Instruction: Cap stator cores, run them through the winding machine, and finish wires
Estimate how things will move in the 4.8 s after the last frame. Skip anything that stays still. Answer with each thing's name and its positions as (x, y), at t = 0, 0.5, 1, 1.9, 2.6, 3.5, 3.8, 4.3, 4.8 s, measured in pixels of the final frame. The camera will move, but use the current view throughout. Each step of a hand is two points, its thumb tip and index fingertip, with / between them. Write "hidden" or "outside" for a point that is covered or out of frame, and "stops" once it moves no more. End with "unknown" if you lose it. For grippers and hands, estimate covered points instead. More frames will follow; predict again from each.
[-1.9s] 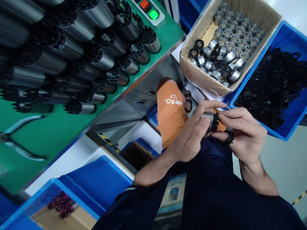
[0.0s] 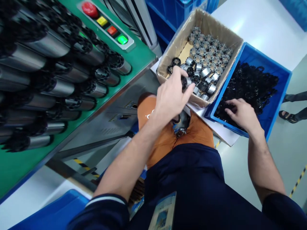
steel stator core: (179, 130) (179, 130) (176, 125) (197, 119) (185, 130) (136, 176) (119, 208) (95, 215) (88, 189)
black plastic end cap: hidden hidden hidden hidden (239, 76) (112, 219) outside outside outside
left hand: (195, 87)/(187, 79) (196, 107)/(191, 99) (183, 120)/(179, 120) (208, 112)/(203, 115) (190, 121)/(191, 123) unknown
right hand: (225, 109)/(223, 104) (225, 117)/(221, 115) (237, 112)/(232, 107) (229, 103)/(226, 94) (228, 80)/(228, 79) (126, 223)/outside unknown

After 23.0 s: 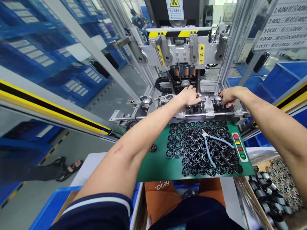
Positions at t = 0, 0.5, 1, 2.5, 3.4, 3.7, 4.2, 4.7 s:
red-wire wound stator: (198, 97) (155, 135) (133, 160) (136, 157) stops
red-wire wound stator: (219, 96) (207, 125) (145, 156) stops
black-capped stator core: hidden hidden hidden (135, 181) (137, 174) (124, 179) (134, 96) (141, 96)
black-capped stator core: hidden hidden hidden (146, 179) (152, 172) (129, 185) (164, 90) (167, 93)
left hand: (199, 99)/(194, 100) (161, 139)/(157, 142) (137, 161)/(140, 155) (144, 179)/(140, 169) (146, 173)/(141, 167) (133, 183)/(131, 167) (143, 105)/(135, 91) (147, 102)/(144, 92)
right hand: (220, 107)/(222, 105) (203, 133)/(205, 131) (154, 165)/(156, 154) (149, 180)/(151, 170) (153, 174)/(153, 167) (131, 190)/(141, 171) (166, 96)/(163, 87) (170, 98)/(165, 93)

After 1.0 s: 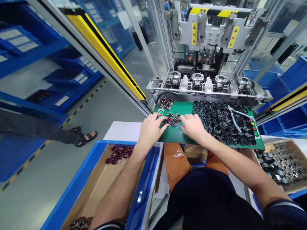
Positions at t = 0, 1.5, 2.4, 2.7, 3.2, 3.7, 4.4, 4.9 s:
black-capped stator core: hidden (171, 134) (168, 132) (168, 128) (173, 66) (172, 70) (174, 70) (175, 74)
black-capped stator core: hidden (182, 133) (182, 132) (179, 127) (200, 65) (197, 70) (198, 72) (196, 76)
left hand: (168, 123)/(169, 120) (175, 136)/(172, 129) (173, 135)/(170, 129) (173, 132)/(168, 124) (178, 77)/(173, 63) (177, 77)/(173, 68) (178, 77)/(175, 70) (178, 84)/(177, 72)
right hand: (182, 128)/(183, 121) (181, 136)/(181, 130) (180, 135)/(180, 130) (176, 133)/(180, 124) (200, 71)/(198, 63) (198, 76)/(194, 70) (199, 77)/(197, 71) (197, 87)/(195, 72)

